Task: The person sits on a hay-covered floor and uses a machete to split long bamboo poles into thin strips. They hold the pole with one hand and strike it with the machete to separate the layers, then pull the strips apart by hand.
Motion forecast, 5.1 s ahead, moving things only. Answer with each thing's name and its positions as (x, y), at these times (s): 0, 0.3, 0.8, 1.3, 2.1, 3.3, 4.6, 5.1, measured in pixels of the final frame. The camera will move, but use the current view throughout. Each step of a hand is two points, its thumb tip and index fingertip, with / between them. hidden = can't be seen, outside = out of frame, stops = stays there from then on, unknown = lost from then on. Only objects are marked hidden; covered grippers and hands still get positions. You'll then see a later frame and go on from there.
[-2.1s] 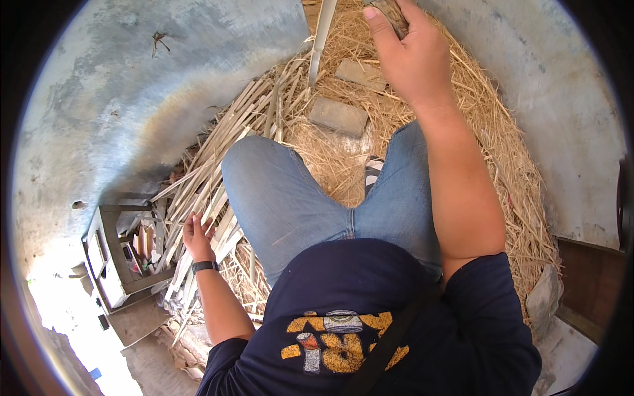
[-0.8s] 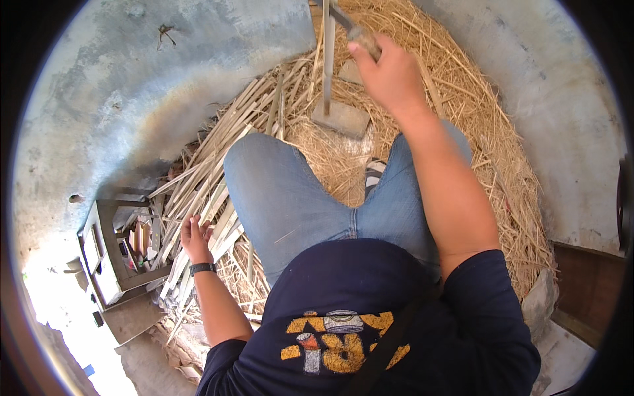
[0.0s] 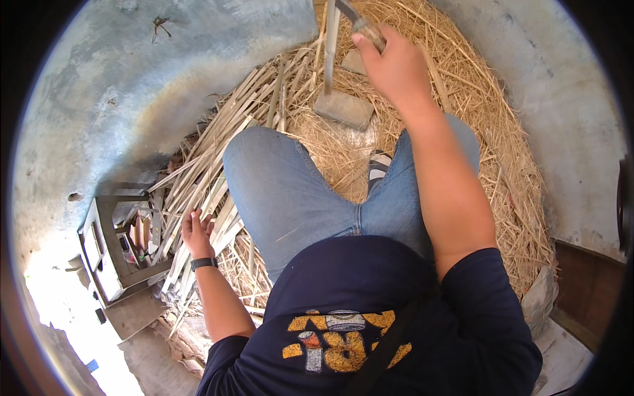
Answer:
machete with wooden handle: (351, 14) (333, 42) (341, 11) (337, 48) (333, 48) (329, 34) (336, 37) (344, 54)
long bamboo strip: (332, 32) (327, 42) (337, 17) (330, 28) (328, 33) (322, 31) (334, 23) (344, 25)
right hand: (358, 40)/(372, 35) (347, 65)/(363, 57) (359, 45)/(373, 40) (348, 76)/(360, 70) (342, 77)/(355, 69) (340, 72)/(353, 70) (346, 69)/(360, 62) (349, 80)/(363, 76)

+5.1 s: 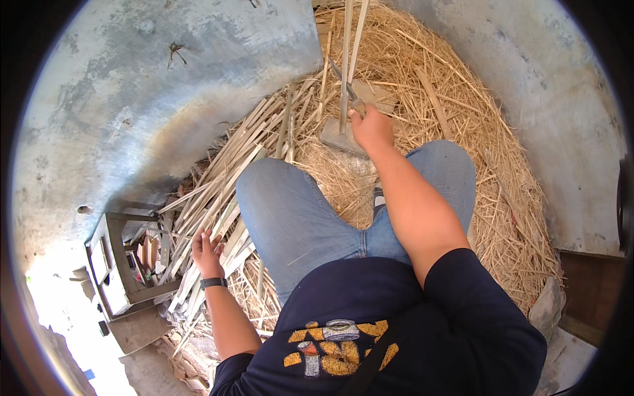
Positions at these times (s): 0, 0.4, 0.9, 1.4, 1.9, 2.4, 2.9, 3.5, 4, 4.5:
machete with wooden handle: (348, 87) (342, 66) (338, 88) (343, 92) (351, 89) (333, 101) (345, 93) (341, 68) (335, 88) (342, 96)
long bamboo strip: (347, 59) (338, 59) (331, 73) (337, 65) (348, 66) (322, 77) (339, 66) (339, 62) (334, 73) (329, 70)
left hand: (204, 234)/(203, 229) (203, 229)/(203, 225) (201, 224)/(200, 220) (203, 230)/(203, 226) (207, 231)/(207, 226) (209, 227)/(209, 223) (209, 230)/(208, 227) (217, 237)/(217, 235) (231, 250)/(232, 250) (264, 276)/(258, 277)
right hand: (353, 112)/(366, 108) (357, 95)/(371, 87) (350, 112)/(360, 107) (354, 119)/(368, 111) (355, 116)/(371, 113) (355, 133)/(360, 125) (356, 126)/(363, 119) (354, 114)/(362, 107) (350, 122)/(358, 112) (357, 129)/(363, 123)

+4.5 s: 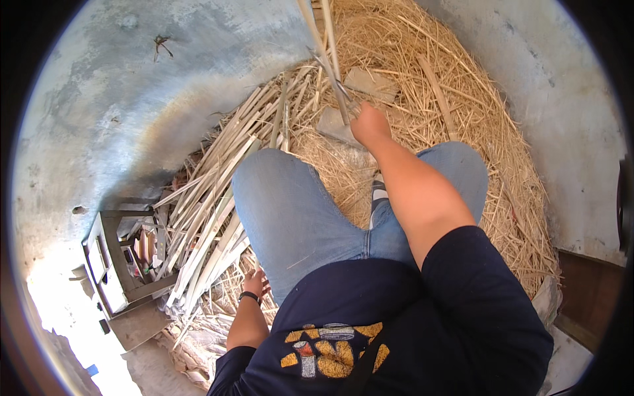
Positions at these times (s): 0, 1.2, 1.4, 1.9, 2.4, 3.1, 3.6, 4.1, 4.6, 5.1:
machete with wooden handle: (339, 85) (335, 60) (339, 96) (330, 67) (335, 78) (337, 100) (331, 117) (341, 112) (335, 116) (332, 101)
long bamboo strip: (325, 57) (334, 37) (312, 52) (321, 53) (329, 51) (324, 52) (280, 52) (310, 57) (275, 49) (310, 61)
left hand: (260, 270)/(254, 270) (258, 269)/(256, 269) (257, 265)/(255, 265) (258, 270)/(260, 272) (253, 265)/(254, 266) (168, 168)/(160, 160) (186, 165)/(175, 154) (185, 144)/(174, 128) (180, 152)/(169, 137) (205, 71)/(180, 61)
right hand: (355, 120)/(362, 113) (353, 110)/(361, 102) (352, 126)/(359, 117) (353, 115)/(360, 107) (357, 112)/(360, 104) (355, 128)/(356, 123) (352, 141)/(352, 135) (356, 140)/(355, 135) (355, 141)/(355, 135) (352, 133)/(354, 126)

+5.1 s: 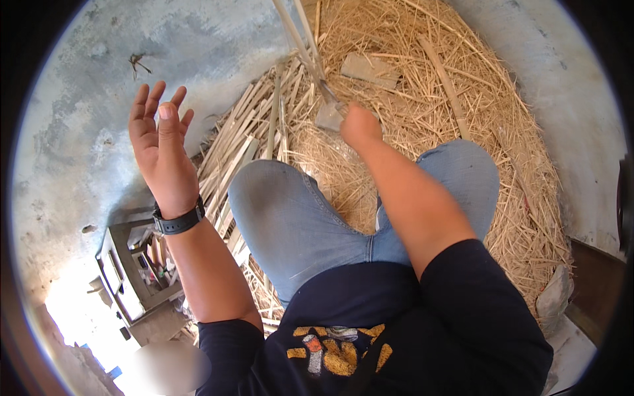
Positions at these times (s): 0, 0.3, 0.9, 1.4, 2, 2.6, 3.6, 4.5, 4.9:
machete with wooden handle: (329, 93) (345, 115) (344, 116) (353, 120) (336, 130) (349, 108) (299, 62) (315, 52) (329, 42)
long bamboo strip: (304, 49) (321, 58) (309, 44) (312, 38) (371, 54) (406, 74) (309, 7) outside outside
pale thin bamboo strip: hidden hidden hidden hidden (446, 103) (440, 134) (365, 81) (428, 61) (482, 48)
left hand: (167, 100)/(147, 87) (179, 95)/(162, 83) (249, 54)/(212, 50) outside outside (302, 67)/(286, 51) (179, 21)/(179, 31) unknown
right hand: (353, 127)/(355, 118) (364, 143)/(366, 138) (362, 143)/(364, 137) (374, 144)/(374, 137) (367, 155)/(365, 150) (368, 135)/(369, 128) (351, 86)/(348, 71) (356, 84)/(359, 67) (371, 78)/(375, 63)

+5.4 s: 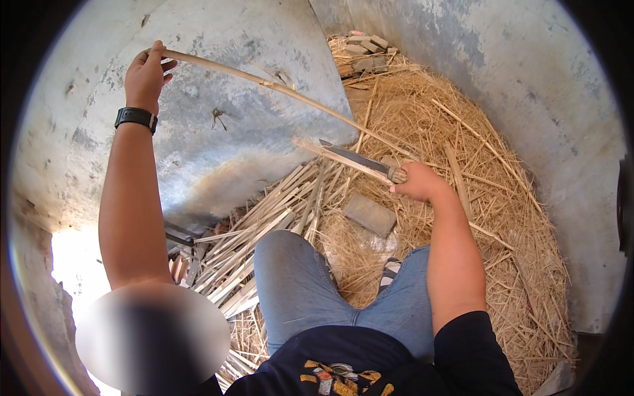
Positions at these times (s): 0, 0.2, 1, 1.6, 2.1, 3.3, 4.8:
machete with wooden handle: (364, 161) (382, 164) (386, 108) (383, 116) (372, 118) (270, 116) (390, 140)
long bamboo strip: (277, 87) (287, 79) (345, 70) (342, 85) (278, 72) (255, 120) (252, 117)
pale thin bamboo strip: (396, 185) (394, 180) (398, 193) (393, 177) (375, 180) (400, 229) (379, 205)
left hand: (161, 41)/(167, 47) (163, 26)/(174, 28) outside outside (100, 24)/(128, 24) (90, 105)/(125, 105) (75, 189)/(105, 163)
right hand: (394, 192)/(397, 173) (409, 189)/(416, 174) (420, 164)/(430, 159) (401, 176)/(414, 164) (387, 176)/(404, 158) (315, 179)/(335, 164) (394, 163)/(381, 170)

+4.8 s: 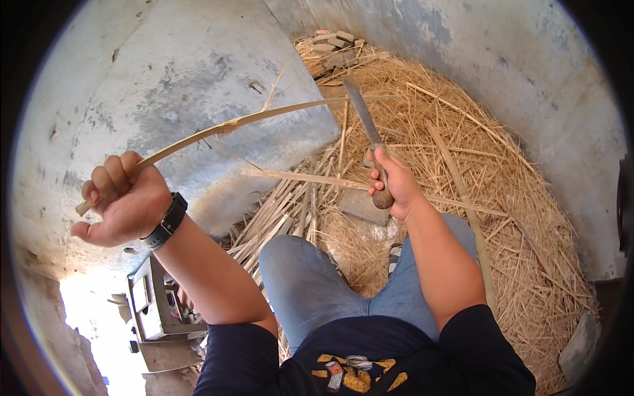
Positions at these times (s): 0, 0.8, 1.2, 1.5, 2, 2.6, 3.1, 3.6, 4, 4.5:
machete with wooden handle: (369, 127) (334, 137) (335, 132) (336, 131) (327, 142) (378, 118) (335, 144) (316, 119) (335, 92) (363, 91)
long bamboo strip: (230, 126) (292, 128) (288, 126) (288, 128) (284, 135) (278, 120) (284, 88) (301, 83) (290, 74) (330, 65)
pale thin bamboo strip: (367, 187) (386, 198) (388, 195) (386, 197) (390, 185) (388, 196) (376, 169) (369, 177) (373, 178) (390, 175)
left hand: (75, 227)/(99, 196) (112, 173)/(158, 151) (110, 168)/(159, 152) (113, 167)/(162, 153) (101, 167)/(150, 161) (119, 132)/(152, 124) (145, 65)/(170, 57) (157, 48)/(204, 37) (154, 49)/(231, 20) (216, 2)/(279, 1)
right hand: (377, 149)/(365, 158) (357, 158)/(344, 173) (361, 156)/(347, 170) (360, 155)/(347, 170) (356, 161)/(343, 177) (379, 150)/(381, 153) (389, 177)/(387, 150) (387, 134)/(372, 112) (409, 123)/(397, 91) (416, 139)/(416, 116)

